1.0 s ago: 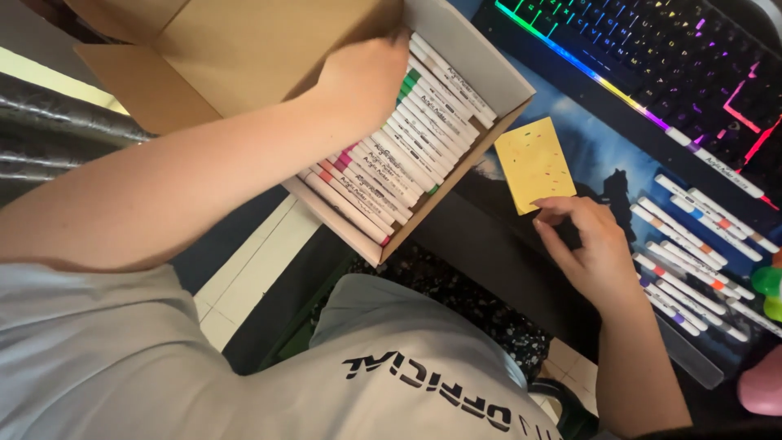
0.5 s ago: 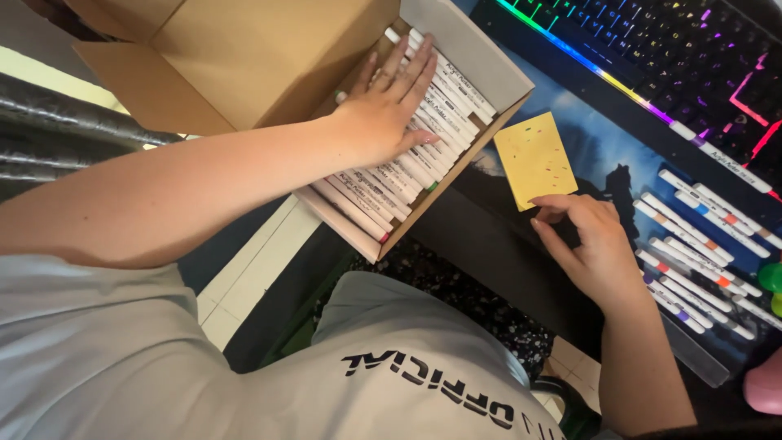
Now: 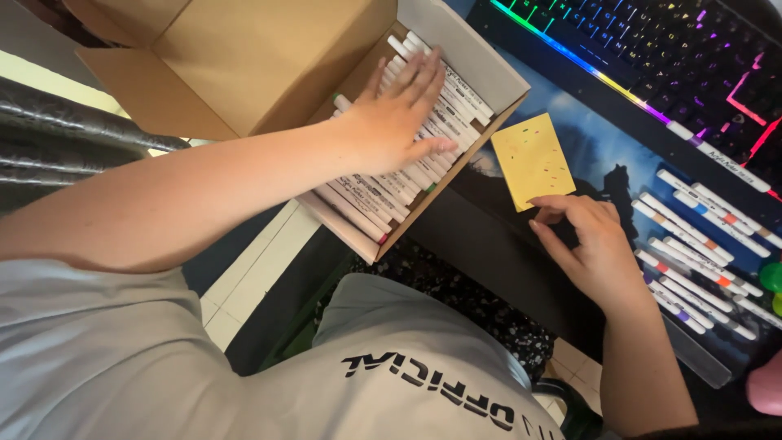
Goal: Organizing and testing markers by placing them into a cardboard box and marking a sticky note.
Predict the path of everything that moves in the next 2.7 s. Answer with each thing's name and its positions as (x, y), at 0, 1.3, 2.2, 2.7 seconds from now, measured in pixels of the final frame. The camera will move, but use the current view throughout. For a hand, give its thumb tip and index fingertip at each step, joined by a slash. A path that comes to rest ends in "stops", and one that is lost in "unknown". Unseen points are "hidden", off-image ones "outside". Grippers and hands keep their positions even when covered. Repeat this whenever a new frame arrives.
row of white markers with colored bands: (398, 142) (396, 139) (397, 138) (380, 141)
left hand: (454, 145)/(446, 64) (401, 68)/(410, 23) (436, 114)/(448, 71) (235, 173)/(155, 157)
right hand: (539, 229)/(535, 206) (536, 233)/(531, 206) (535, 231)/(531, 207) (493, 216)/(473, 181)

